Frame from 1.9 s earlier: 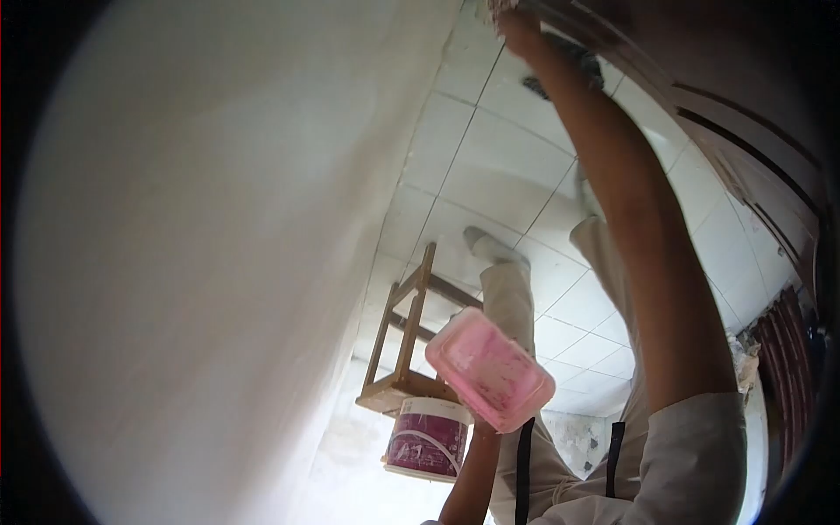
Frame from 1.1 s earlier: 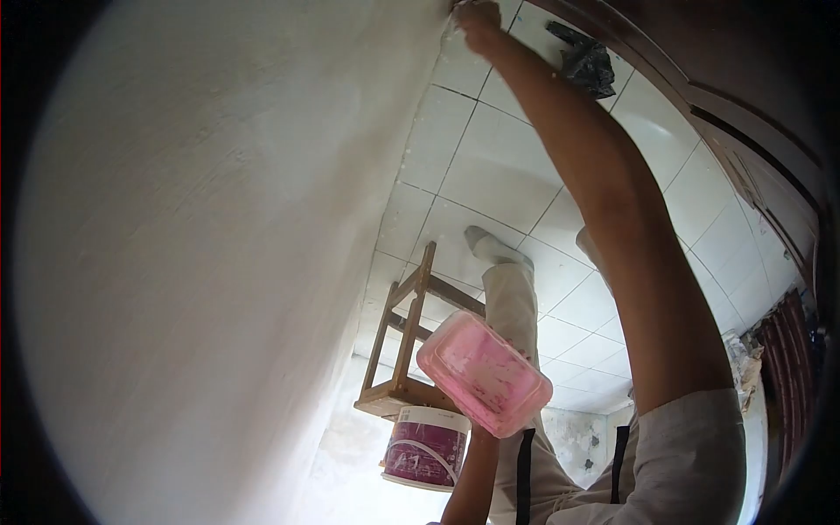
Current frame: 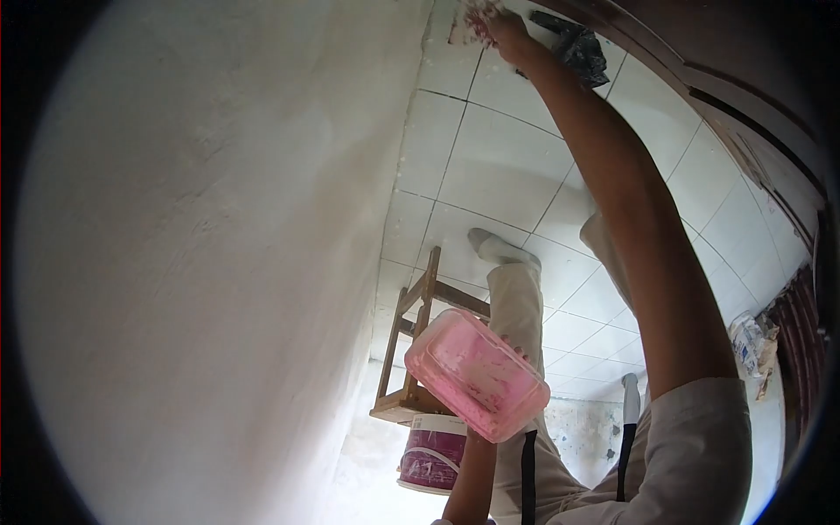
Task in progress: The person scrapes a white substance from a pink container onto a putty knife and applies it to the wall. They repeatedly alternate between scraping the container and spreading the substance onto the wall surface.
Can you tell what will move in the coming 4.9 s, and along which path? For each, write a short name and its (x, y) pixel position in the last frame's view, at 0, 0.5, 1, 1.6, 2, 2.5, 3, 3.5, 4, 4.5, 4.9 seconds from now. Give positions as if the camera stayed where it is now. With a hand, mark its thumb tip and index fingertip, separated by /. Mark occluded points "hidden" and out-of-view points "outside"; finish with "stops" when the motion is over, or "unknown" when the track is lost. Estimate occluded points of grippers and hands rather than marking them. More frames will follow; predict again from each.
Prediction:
pink plastic container: (476, 375) (483, 385) (480, 384) (475, 382) (473, 384) (478, 383) (478, 387) (478, 408) (460, 494) (454, 489) (452, 475)
wide red putty knife: (475, 24) (385, 116) (440, 16) (435, 66) (451, 100) (443, 103) (440, 35) (449, 42) (520, 252) (370, 110) (482, 39)
right hand: (476, 14)/(471, 14) (421, 122)/(406, 107) (435, 22)/(439, 22) (434, 56)/(434, 60) (465, 103)/(461, 98) (453, 114)/(450, 105) (437, 27)/(438, 23) (448, 60)/(457, 53) (588, 275)/(532, 214) (378, 167)/(384, 139) (479, 46)/(478, 42)

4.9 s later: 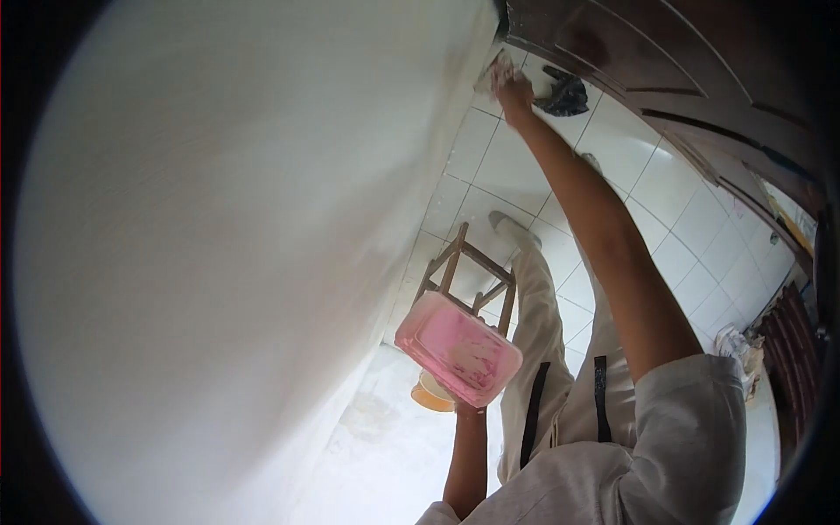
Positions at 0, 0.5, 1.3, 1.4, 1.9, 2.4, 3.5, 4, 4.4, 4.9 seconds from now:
pink plastic container: (458, 349) (457, 349) (457, 345) (461, 335) (471, 310) (472, 309) (473, 311) (445, 334) (374, 477) outside
wide red putty knife: (497, 72) (517, 71) (527, 69) (515, 30) (488, 24) (484, 32) (487, 20) (587, 239) hidden hidden
left hand: (439, 357)/(461, 332) (443, 353)/(469, 328) (454, 348)/(474, 326) (453, 335)/(472, 316) (455, 311)/(488, 293) (455, 309)/(485, 291) (456, 311)/(482, 294) (390, 354)/(416, 304) (310, 488)/(328, 419) outside
right hand: (495, 76)/(496, 74) (518, 62)/(509, 60) (526, 76)/(533, 73) (518, 36)/(524, 37) (486, 31)/(492, 24) (489, 40)/(496, 41) (490, 33)/(489, 27) (645, 276)/(626, 211) unknown

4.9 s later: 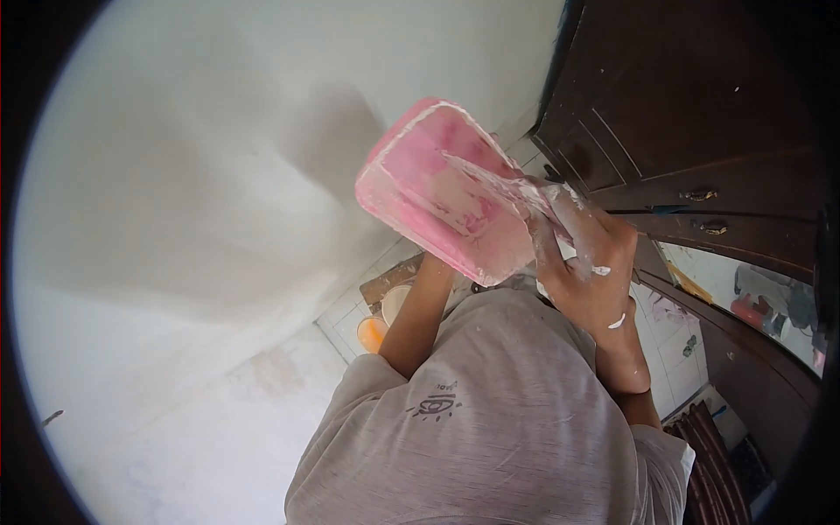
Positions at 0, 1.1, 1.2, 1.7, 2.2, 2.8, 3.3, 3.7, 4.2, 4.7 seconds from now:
pink plastic container: (444, 192) (471, 191) (469, 193) (484, 218) (462, 197) hidden hidden hidden hidden hidden
wide red putty knife: (501, 185) (505, 156) (498, 158) (499, 191) (478, 233) (532, 187) (506, 223) (508, 244) (536, 243) (582, 243)
left hand: (453, 160)/(488, 134) (396, 210)/(456, 134) (395, 201)/(457, 142) (420, 208)/(470, 166) (398, 203)/(445, 167) unknown
right hand: (539, 212)/(538, 186) (525, 176)/(531, 167) (525, 187)/(524, 172) (538, 234)/(535, 191) (523, 247)/(512, 210) (562, 225)/(567, 206) (537, 259)/(543, 247) (533, 268)/(530, 252) (565, 258)/(560, 246) (606, 272)/(601, 250)

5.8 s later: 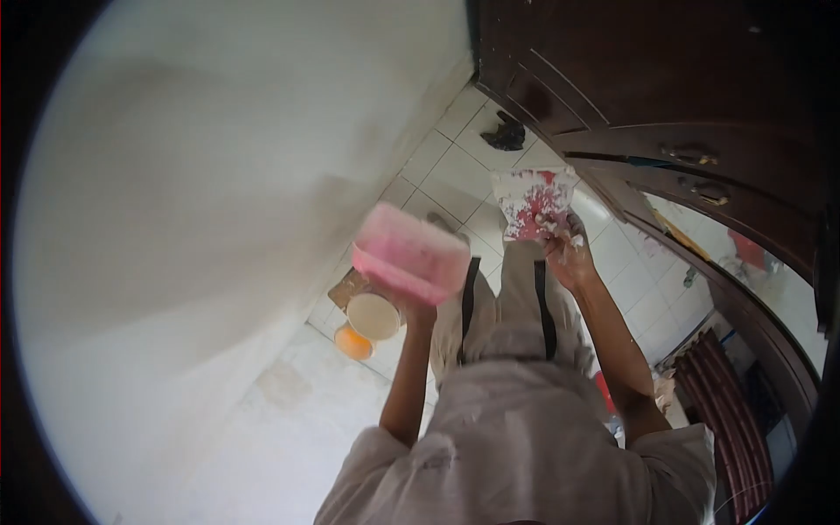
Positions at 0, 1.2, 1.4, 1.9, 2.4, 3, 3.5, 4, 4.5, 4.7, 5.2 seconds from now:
pink plastic container: (411, 253) (434, 226) (435, 227) (434, 233) (433, 234) (435, 230) (434, 231) (431, 229) (433, 226) (429, 231) (428, 232)
wide red putty knife: (534, 203) (459, 78) (470, 80) (458, 76) (458, 65) (469, 117) (474, 111) (466, 66) (473, 76) (473, 68) (471, 78)
left hand: (383, 271)/(379, 246) (421, 229)/(407, 227) (423, 230)/(409, 228) (420, 237)/(411, 233) (420, 240)/(408, 235) (417, 235)/(411, 230) (417, 235)/(412, 230) (416, 231)/(406, 229) (422, 230)/(410, 224) (416, 235)/(402, 230) unknown
right hand: (554, 224)/(548, 207) (454, 80)/(459, 72) (465, 89)/(468, 82) (456, 83)/(459, 75) (458, 68)/(462, 73) (479, 133)/(479, 119) (475, 116)/(483, 107) (460, 71)/(467, 76) (469, 78)/(476, 71) (471, 75)/(477, 74) (468, 83)/(472, 80)

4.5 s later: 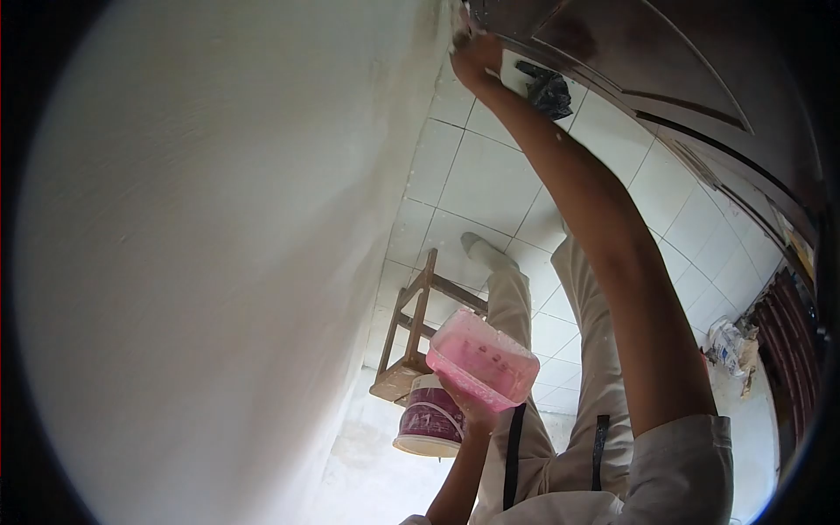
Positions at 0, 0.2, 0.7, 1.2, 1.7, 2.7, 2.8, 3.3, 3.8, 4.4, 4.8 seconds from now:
wide red putty knife: (461, 22) (452, 8) (457, 28) (437, 38) (445, 28) (468, 31) (447, 27) (469, 38) (474, 40) (442, 27) (481, 46)
right hand: (454, 27)/(461, 11) (454, 21)/(464, 16) (456, 38)/(461, 30) (446, 50)/(442, 36) (444, 38)/(447, 40) (464, 38)/(467, 37) (448, 38)/(454, 37) (466, 43)/(465, 38) (471, 44)/(471, 32) (451, 43)/(445, 29) (484, 55)/(484, 52)

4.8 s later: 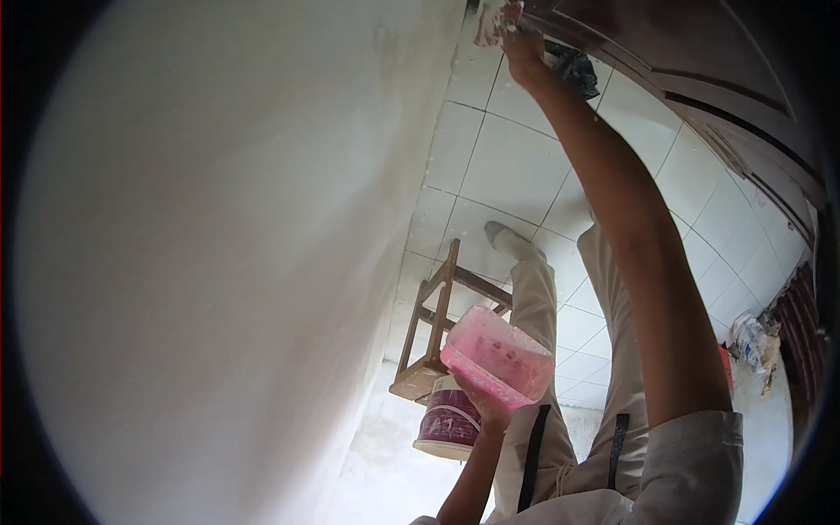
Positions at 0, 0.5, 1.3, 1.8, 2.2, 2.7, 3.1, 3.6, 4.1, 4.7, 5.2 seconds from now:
pink plastic container: (497, 357) (501, 355) (495, 352) (496, 353) (491, 354) (499, 361) (493, 377) (493, 397) (457, 460) (467, 432) (456, 471)
wide red putty knife: (496, 21) (443, 46) (495, 29) (474, 37) (469, 10) (456, 77) (396, 94) (407, 53) (497, 124) (460, 167) (373, 214)
left hand: (483, 390)/(452, 361) (476, 380)/(458, 356) (476, 381)/(451, 356) (482, 379)/(455, 353) (469, 380)/(449, 356) (481, 397)/(453, 367) (475, 412)/(450, 377) (481, 435)/(448, 403) (446, 495)/(408, 448) (453, 472)/(431, 430) (452, 505)/(414, 458)
right hand: (500, 31)/(500, 28) (459, 53)/(456, 40) (503, 31)/(499, 22) (479, 31)/(470, 24) outside (469, 73)/(457, 61) (398, 115)/(400, 95) (413, 73)/(416, 66) (502, 126)/(501, 121) (469, 153)/(467, 150) (439, 213)/(419, 193)

